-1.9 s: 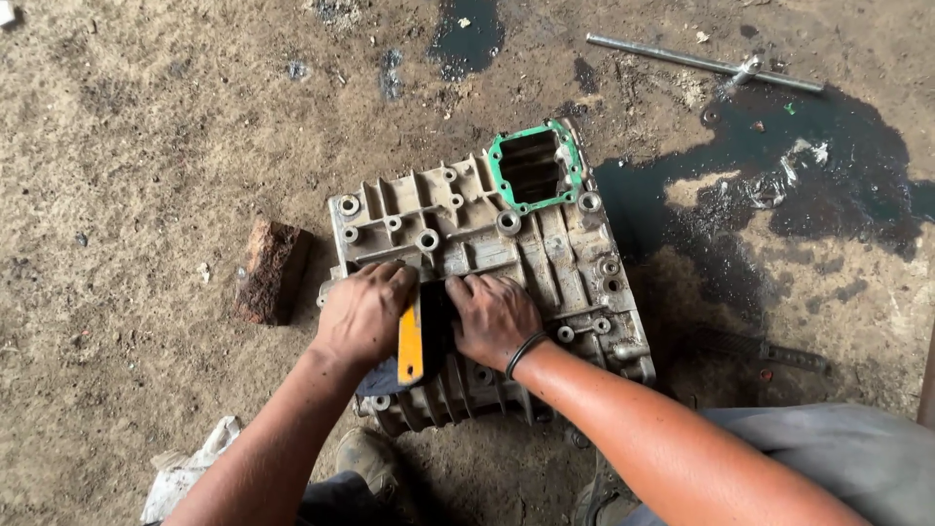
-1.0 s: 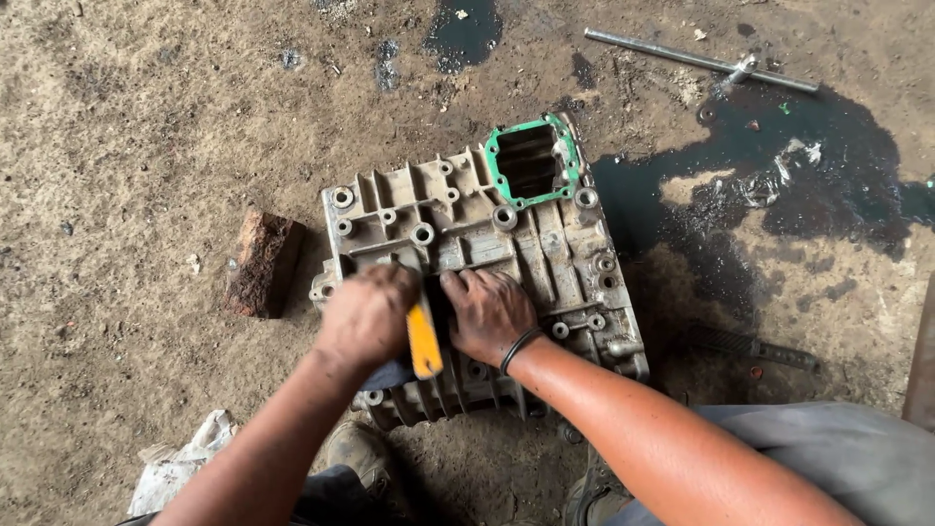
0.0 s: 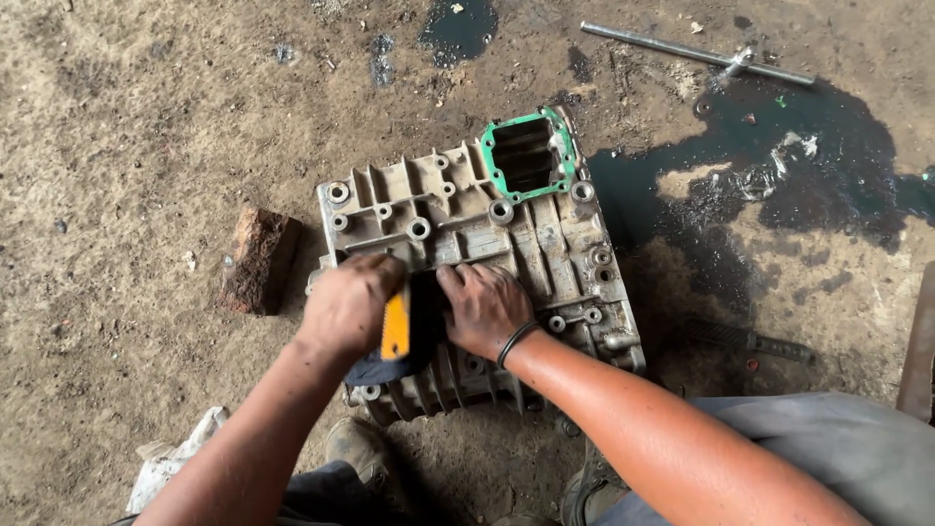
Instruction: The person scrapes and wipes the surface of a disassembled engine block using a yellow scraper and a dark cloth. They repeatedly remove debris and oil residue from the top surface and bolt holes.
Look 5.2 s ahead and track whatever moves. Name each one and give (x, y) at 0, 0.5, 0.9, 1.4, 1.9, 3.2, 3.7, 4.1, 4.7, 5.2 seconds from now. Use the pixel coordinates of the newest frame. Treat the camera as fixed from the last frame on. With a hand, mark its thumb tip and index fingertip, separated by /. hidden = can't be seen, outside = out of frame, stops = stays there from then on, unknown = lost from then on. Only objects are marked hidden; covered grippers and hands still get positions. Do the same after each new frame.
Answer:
yellow scraper blade: (396, 317) (380, 314) (363, 313) (379, 270) (375, 286) (425, 302) (449, 271) (433, 265) (433, 294) (404, 268)
left hand: (387, 282)/(394, 281) (372, 284)/(389, 279) (383, 272)/(397, 258) (401, 259)/(401, 241) (389, 259)/(391, 246) (400, 273)/(414, 256) (416, 268)/(425, 253) (413, 264)/(414, 253) (401, 275)/(415, 255) (395, 276)/(406, 239)
right hand: (459, 306)/(445, 266) (448, 307)/(443, 267) (451, 308)/(443, 267) (451, 310)/(445, 266) (449, 308)/(444, 269) (449, 312)/(451, 275) (468, 310)/(460, 279) (474, 315)/(469, 282) (464, 316)/(442, 267) (460, 311)/(446, 269)

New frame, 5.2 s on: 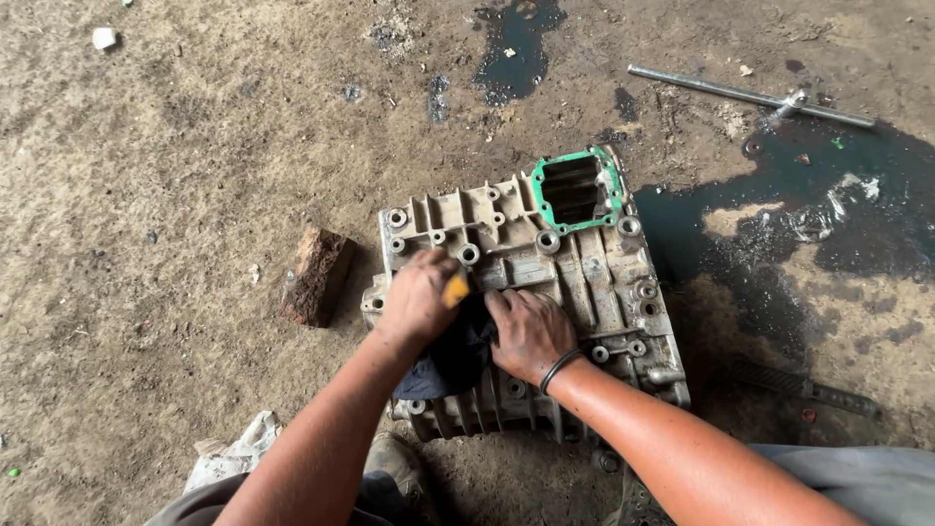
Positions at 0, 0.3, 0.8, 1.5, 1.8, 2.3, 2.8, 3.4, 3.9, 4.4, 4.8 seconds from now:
yellow scraper blade: (457, 286) (460, 272) (422, 226) (425, 236) (438, 232) (458, 225) (477, 218) (474, 222) hidden hidden hidden
left hand: (448, 294)/(460, 259) (458, 271)/(460, 264) (441, 261)/(437, 265) (456, 270)/(443, 277) (441, 268)/(430, 277) (441, 274)/(431, 283) (449, 271)/(442, 287) (445, 270)/(440, 290) stops
right hand: (506, 332)/(495, 291) (499, 334)/(493, 291) (503, 329)/(493, 295) (501, 312)/(484, 289) (499, 320)/(483, 293) (500, 318)/(485, 295) (500, 312)/(482, 294) (498, 313)/(481, 294) (501, 319)/(485, 293) (497, 324)/(482, 293) (505, 314)/(485, 292)

